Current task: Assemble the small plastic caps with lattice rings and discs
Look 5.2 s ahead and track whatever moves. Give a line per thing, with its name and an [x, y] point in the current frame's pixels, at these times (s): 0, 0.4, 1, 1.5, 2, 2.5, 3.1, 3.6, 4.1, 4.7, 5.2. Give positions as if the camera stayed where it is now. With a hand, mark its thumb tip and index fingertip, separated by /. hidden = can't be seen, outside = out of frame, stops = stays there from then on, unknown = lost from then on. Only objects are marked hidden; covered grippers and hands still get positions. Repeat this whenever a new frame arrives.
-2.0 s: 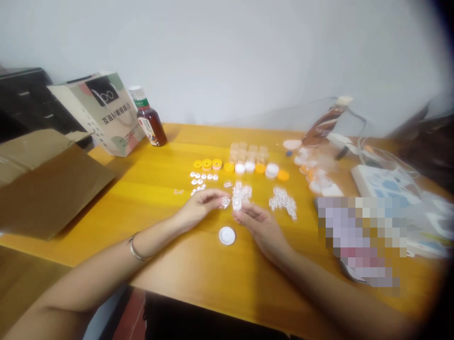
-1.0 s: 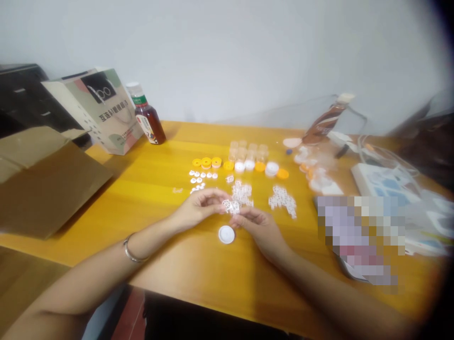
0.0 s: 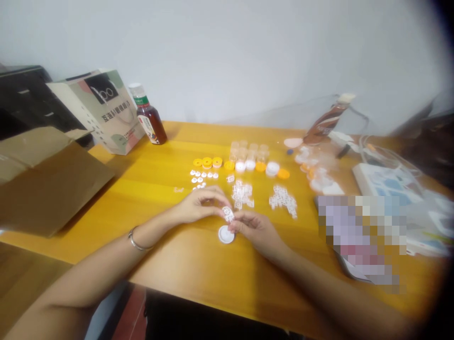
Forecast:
white cap with teal rim: [226, 234] [226, 234] [226, 234] [226, 234] [226, 231] [229, 233] [231, 225] [233, 220] [235, 215] [238, 213] [239, 215]
white lattice holder: [228, 213] [227, 215] [230, 211] [223, 214] [225, 226] [227, 220] [230, 213] [230, 212] [232, 206] stops
clear plastic cup: [234, 154] [234, 154] [234, 154] [234, 154] [234, 154] [234, 154] [234, 154] [235, 153] [233, 171] [234, 204] [234, 206]
left hand: [226, 214]/[231, 209] [226, 215]/[231, 211] [230, 213]/[236, 207] [224, 216]/[229, 208] [225, 228]/[229, 227] [227, 232]/[229, 235] [229, 218]/[232, 207] [236, 157]/[231, 149] [230, 165]/[228, 160] [228, 205]/[230, 196] [230, 208]/[233, 198]
right hand: [229, 223]/[230, 228] [229, 223]/[230, 228] [232, 213]/[232, 225] [223, 247]/[228, 223] [223, 239]/[230, 230] [225, 239]/[231, 231] [226, 232]/[226, 221] [228, 230]/[232, 210] [232, 223]/[237, 211] [233, 220]/[238, 209] [235, 219]/[239, 212]

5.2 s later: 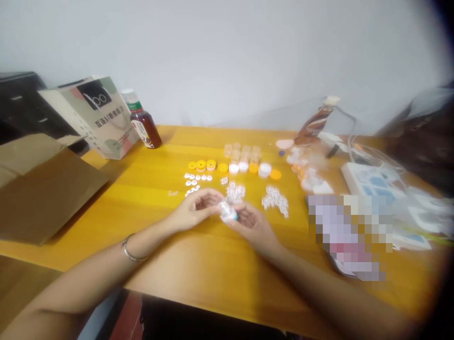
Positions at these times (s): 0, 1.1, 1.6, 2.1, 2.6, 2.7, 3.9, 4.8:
white lattice holder: [226, 210] [225, 217] [223, 218] [222, 217] [223, 217] [223, 218] [224, 214] [224, 208]
clear plastic cup: [225, 208] [222, 216] [220, 216] [219, 216] [220, 215] [220, 216] [222, 211] [222, 207]
left hand: [222, 210]/[224, 200] [223, 211]/[222, 209] [219, 217]/[224, 212] [221, 217]/[224, 214] [218, 220]/[226, 211] [221, 221]/[224, 214] [214, 210]/[222, 202] [228, 223]/[226, 215]
right hand: [227, 221]/[231, 214] [225, 226]/[227, 219] [224, 230]/[228, 222] [223, 229]/[227, 220] [224, 229]/[228, 221] [224, 230]/[229, 221] [223, 224]/[230, 218] [230, 220]/[242, 211]

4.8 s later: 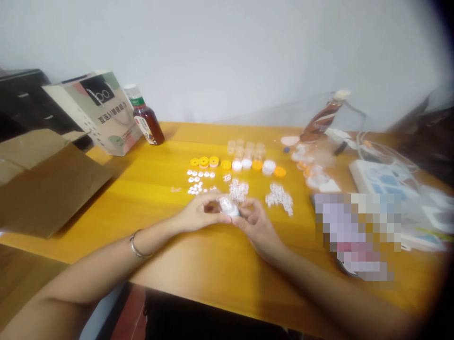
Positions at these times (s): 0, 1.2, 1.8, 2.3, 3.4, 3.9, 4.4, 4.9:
white cap with teal rim: [233, 212] [236, 213] [269, 176] [288, 155] hidden hidden hidden hidden
clear plastic cup: [226, 203] [234, 206] [271, 172] [292, 152] hidden hidden hidden hidden
white plastic disc: [190, 179] [190, 179] [190, 179] [190, 179] hidden [191, 180] [221, 216] [220, 214]
left hand: [232, 220]/[229, 212] [236, 235]/[226, 216] [236, 259]/[246, 232] unknown
right hand: [234, 217]/[246, 208] [230, 217]/[233, 212] unknown

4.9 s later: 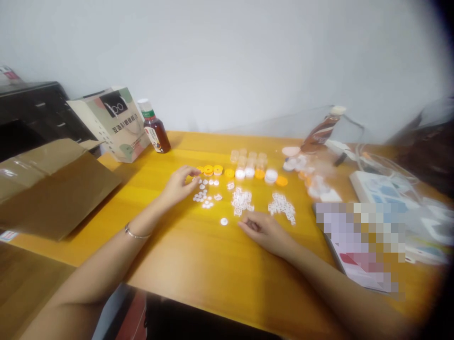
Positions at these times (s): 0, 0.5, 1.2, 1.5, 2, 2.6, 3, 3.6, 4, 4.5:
orange plastic cap: [200, 170] [198, 168] [224, 220] stops
tiny metal pin: hidden hidden hidden hidden hidden [179, 196] [205, 199] [229, 222] [230, 222] [225, 219]
left hand: [198, 178]/[200, 174] [201, 170]/[198, 166] [225, 227]/[230, 216] [222, 222]/[227, 204] [179, 187]/[180, 187] [177, 195]/[178, 195] [203, 201]/[202, 202] [227, 222]/[226, 222] [227, 225]/[231, 222] [224, 220]/[226, 220]
right hand: [241, 223]/[248, 231] [242, 223]/[250, 231] [240, 223]/[248, 230] [240, 223]/[248, 231] [241, 222]/[249, 231] [241, 222]/[249, 231] [240, 220]/[244, 229] [230, 224]/[231, 227] [231, 223]/[232, 227] [232, 227]/[230, 218]

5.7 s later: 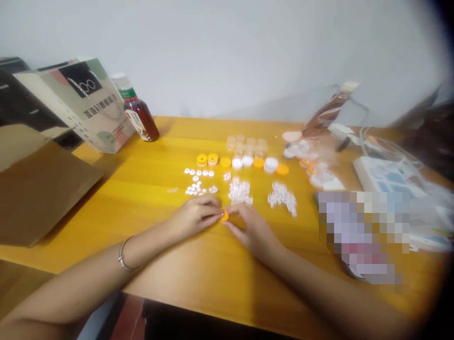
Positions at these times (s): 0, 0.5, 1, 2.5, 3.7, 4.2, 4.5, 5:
small white gear: hidden hidden hidden [203, 196] [221, 219] stops
left hand: [222, 216]/[226, 216] [219, 221]/[226, 217] [216, 223]/[225, 217] [200, 201]/[205, 199] [218, 220]/[222, 218] [218, 220]/[220, 220] [217, 221]/[220, 221] [215, 225]/[216, 223]

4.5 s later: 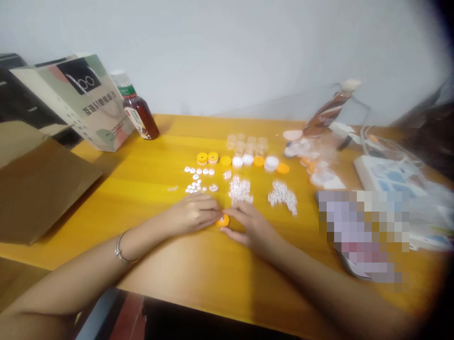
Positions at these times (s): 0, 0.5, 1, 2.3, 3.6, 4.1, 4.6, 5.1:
orange plastic cap: [223, 220] [225, 221] [226, 220] [227, 214] [229, 213] [229, 212] [227, 211] [230, 208]
small white gear: [221, 218] [222, 219] [224, 218] [227, 211] hidden hidden [227, 208] [230, 205]
small white gear: hidden hidden hidden [197, 200] [226, 215] [227, 215] [227, 214] [230, 212]
left hand: [218, 219]/[221, 219] [216, 224]/[216, 222] [225, 222]/[224, 221] [197, 201]/[198, 199] [219, 225]/[228, 222] [217, 224]/[229, 221] [226, 220]/[226, 203] [201, 182]/[203, 179]
right hand: [225, 226]/[222, 217] [226, 227]/[223, 219] [225, 226]/[224, 218] [226, 223]/[231, 210] [227, 223]/[230, 209] [228, 223]/[231, 209] [228, 222]/[232, 209] [231, 216]/[235, 203]

